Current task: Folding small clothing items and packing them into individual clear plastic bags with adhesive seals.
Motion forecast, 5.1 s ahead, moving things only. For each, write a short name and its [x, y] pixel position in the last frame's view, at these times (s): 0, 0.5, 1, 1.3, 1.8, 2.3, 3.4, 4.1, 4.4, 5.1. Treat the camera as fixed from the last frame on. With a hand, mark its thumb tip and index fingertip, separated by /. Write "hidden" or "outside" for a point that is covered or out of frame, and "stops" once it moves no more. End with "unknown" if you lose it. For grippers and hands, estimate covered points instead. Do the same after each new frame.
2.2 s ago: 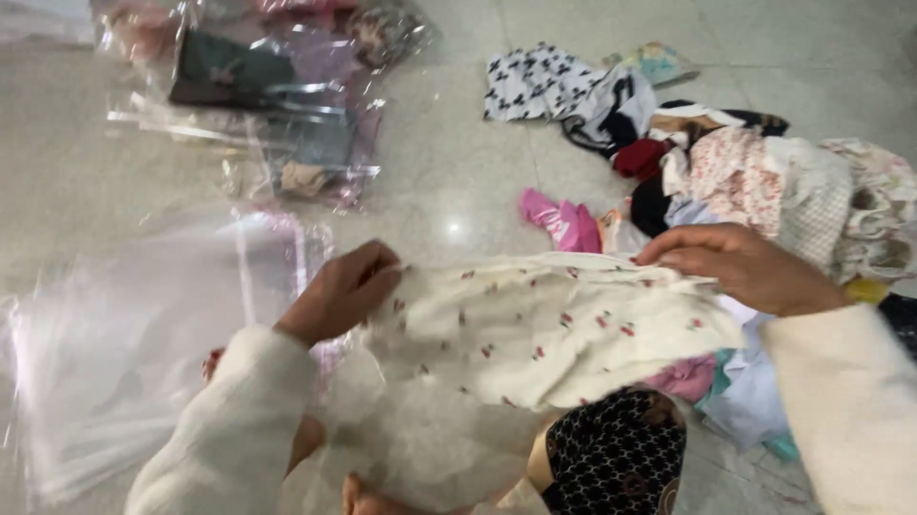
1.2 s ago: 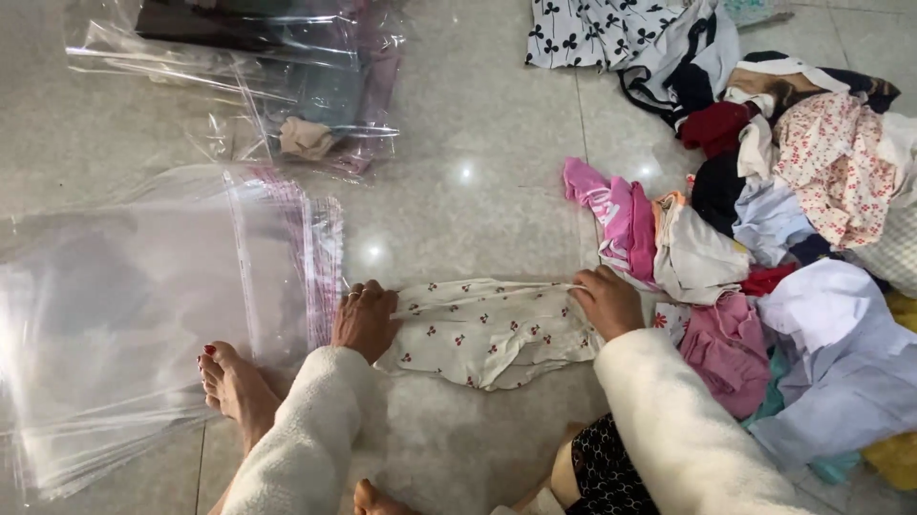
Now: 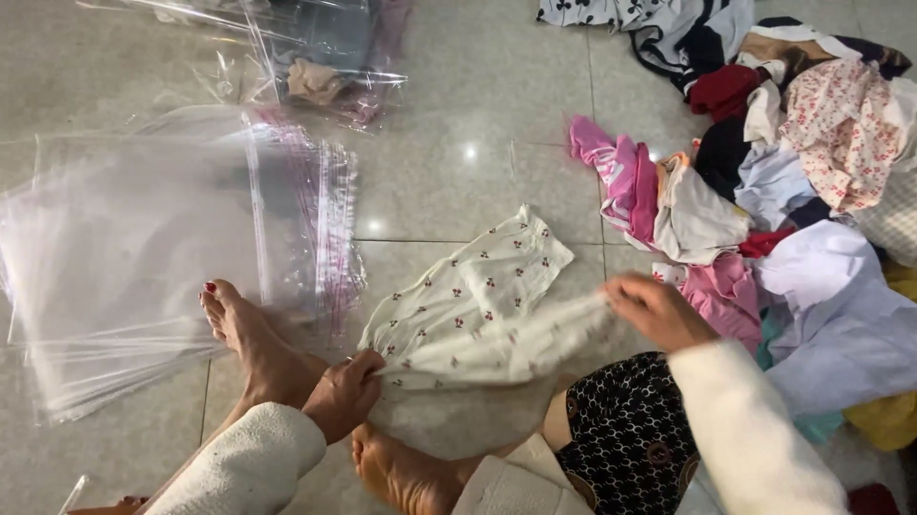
cream cherry-print garment: [473, 312] [454, 294] [490, 276] [504, 289] [495, 303] [497, 314] [444, 287] [391, 254] [369, 226] [371, 214]
clear self-seal plastic bag: [186, 236] [186, 236] [186, 236] [186, 236] [164, 233] [249, 250] [410, 266] [408, 284] [388, 269] [403, 278]
left hand: [372, 380]/[378, 376] [222, 274]/[207, 297] [476, 313]/[448, 290] [492, 301]/[480, 268] [285, 249]/[269, 253] [333, 253]/[337, 254] [418, 344]/[482, 298] [460, 382]/[503, 340] [457, 361]/[502, 309] [357, 296]/[308, 270]
right hand: [610, 296]/[613, 314] [535, 244]/[545, 233] [519, 259]/[486, 275] [517, 278]/[552, 245] [510, 299]/[541, 241] [498, 306]/[519, 238] [466, 268]/[461, 273] [415, 256]/[409, 244] [423, 253]/[437, 247] [522, 276]/[528, 277]

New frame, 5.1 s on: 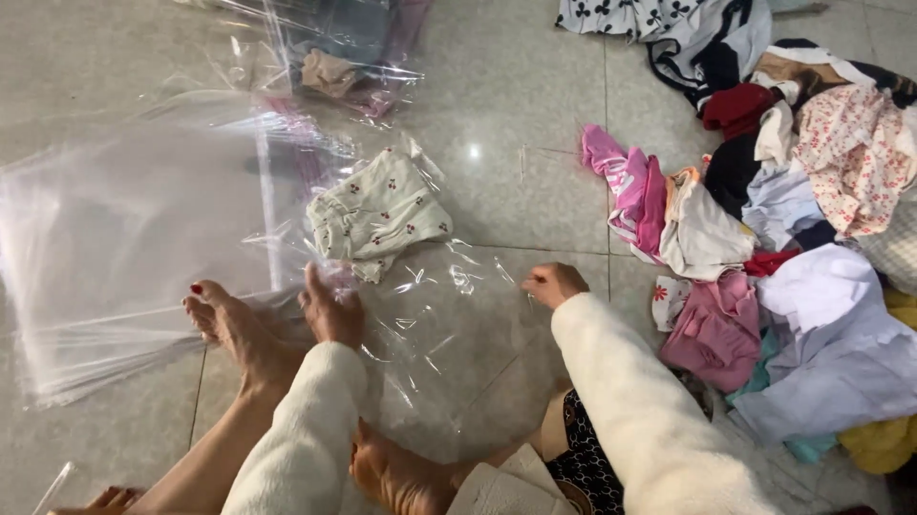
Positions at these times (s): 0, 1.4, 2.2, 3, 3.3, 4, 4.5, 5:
cream cherry-print garment: [378, 212] [466, 130] stops
clear self-seal plastic bag: [408, 279] [472, 187] [448, 190] [432, 194] [431, 195] [428, 199] [426, 200] [420, 203]
left hand: [359, 294]/[310, 265] [421, 329]/[430, 322] [412, 320]/[413, 314] [412, 306]/[415, 305] [408, 299]/[414, 298] [407, 310]/[407, 302] [402, 315]/[405, 314] [402, 306]/[409, 306]
right hand: [527, 282]/[532, 283] [434, 326]/[428, 321] [415, 314]/[411, 313] [421, 296]/[418, 302] [427, 291]/[425, 299] [408, 307]/[406, 309] [408, 310]/[410, 316] [417, 304]/[416, 306]

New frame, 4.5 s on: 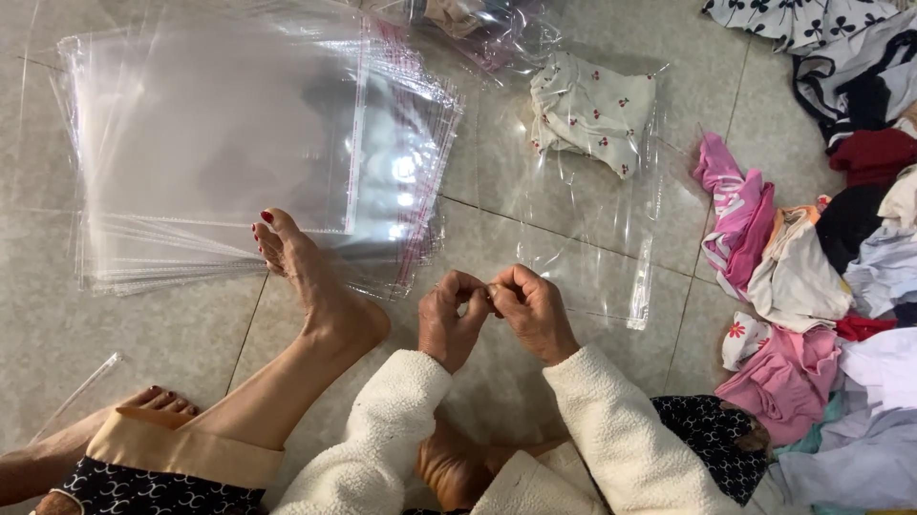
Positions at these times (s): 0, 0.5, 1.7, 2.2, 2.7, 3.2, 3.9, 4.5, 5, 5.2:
clear self-seal plastic bag: [577, 187] [578, 190] [582, 195] [576, 193] [578, 195] [574, 195] [563, 196] stops
right hand: [491, 290]/[490, 297] [507, 288]/[503, 290] [506, 302]/[502, 306] [536, 312]/[531, 318] [508, 308]/[505, 305] [501, 296]/[495, 292] [490, 292]/[485, 291] [496, 289]/[491, 294] [538, 282]/[533, 287] [514, 294]/[507, 291]

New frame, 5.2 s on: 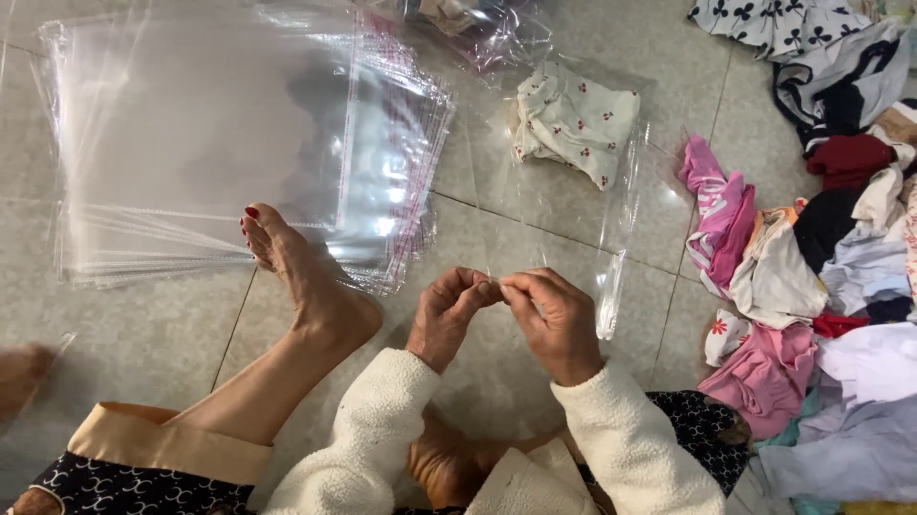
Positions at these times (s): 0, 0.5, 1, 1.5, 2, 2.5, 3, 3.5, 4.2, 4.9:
clear self-seal plastic bag: [559, 192] [553, 191] [555, 191] [555, 189] [562, 186] [588, 185] [593, 183] [588, 186] [595, 189] [596, 188]
left hand: [491, 283]/[496, 284] [486, 290]/[488, 287] [492, 280]/[499, 282] [487, 277]/[492, 278] [511, 290]/[508, 294] [577, 308]/[572, 313] [588, 318]/[591, 320] [601, 323]/[603, 323] [604, 329]/[604, 330] [593, 329]/[592, 331]
right hand: [507, 286]/[501, 284] [504, 280]/[498, 286] [515, 277]/[507, 279] [507, 294]/[498, 287] [564, 287]/[557, 290] [640, 309]/[652, 307] [607, 325]/[607, 317] [615, 327]/[614, 324] [615, 336]/[615, 333] [610, 345]/[607, 340]

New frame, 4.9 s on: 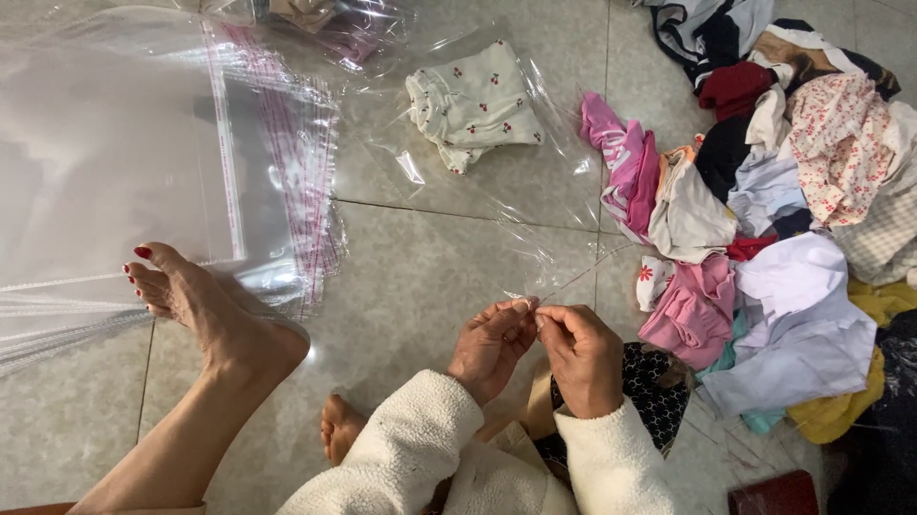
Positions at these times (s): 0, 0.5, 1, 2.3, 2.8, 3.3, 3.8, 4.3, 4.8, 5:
cream cherry-print garment: [473, 103] [473, 103] [473, 103] [473, 103] [473, 103] [473, 103] [473, 103] [473, 103] [473, 103] [458, 151]
clear self-seal plastic bag: [499, 162] [495, 164] [498, 166] [486, 165] [492, 170] [491, 171] [483, 168] [484, 170] [473, 190] [442, 203]
left hand: [526, 303]/[527, 305] [531, 305]/[532, 303] [526, 310]/[527, 309] [496, 304]/[501, 311] [480, 297]/[488, 301] [478, 302]/[484, 306] [478, 301]/[481, 306] [471, 295]/[469, 305] [424, 300]/[430, 314] [380, 294]/[391, 288]
right hand: [542, 316]/[539, 312] [543, 312]/[542, 307] [550, 317]/[549, 310] [511, 314]/[504, 309] [541, 325]/[540, 328] [504, 317]/[498, 309] [493, 306]/[493, 309] [548, 294]/[551, 292] [446, 299]/[441, 281] [401, 275]/[403, 266]

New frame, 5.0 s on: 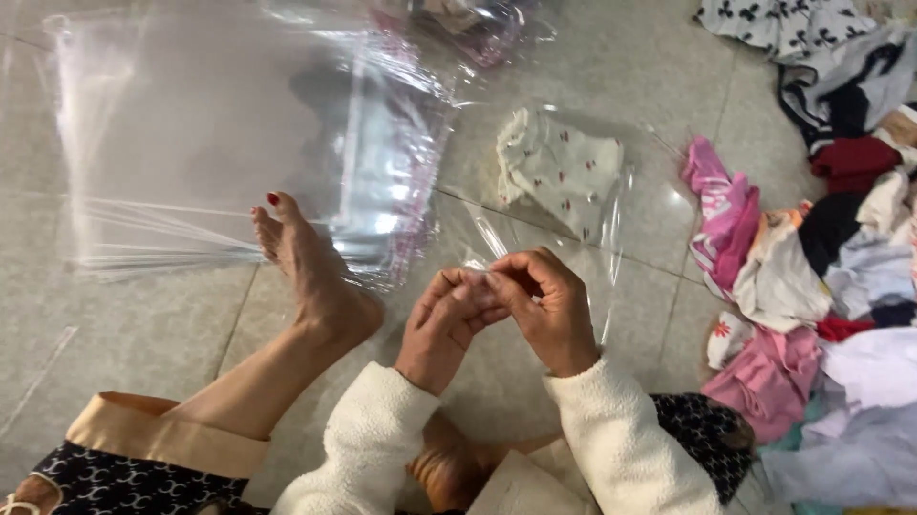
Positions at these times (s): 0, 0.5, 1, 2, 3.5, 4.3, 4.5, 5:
cream cherry-print garment: [559, 172] [535, 172] [531, 174] [534, 180] [528, 173] [532, 184] stops
clear self-seal plastic bag: [547, 217] [518, 193] [509, 205] [516, 219] [514, 230] [514, 227] [511, 226] [503, 225]
left hand: [469, 289]/[477, 286] [472, 264]/[478, 267] [481, 271]/[493, 265] [488, 280]/[491, 280] [466, 285]/[466, 293] [489, 286]/[494, 289] [484, 280]/[489, 283] [478, 279]/[482, 282]
right hand: [494, 276]/[497, 268] [501, 236]/[502, 243] [498, 268]/[496, 256] [521, 273]/[518, 277] [501, 262]/[498, 279] [509, 258]/[525, 276] [506, 260]/[515, 275] [509, 264]/[504, 253]

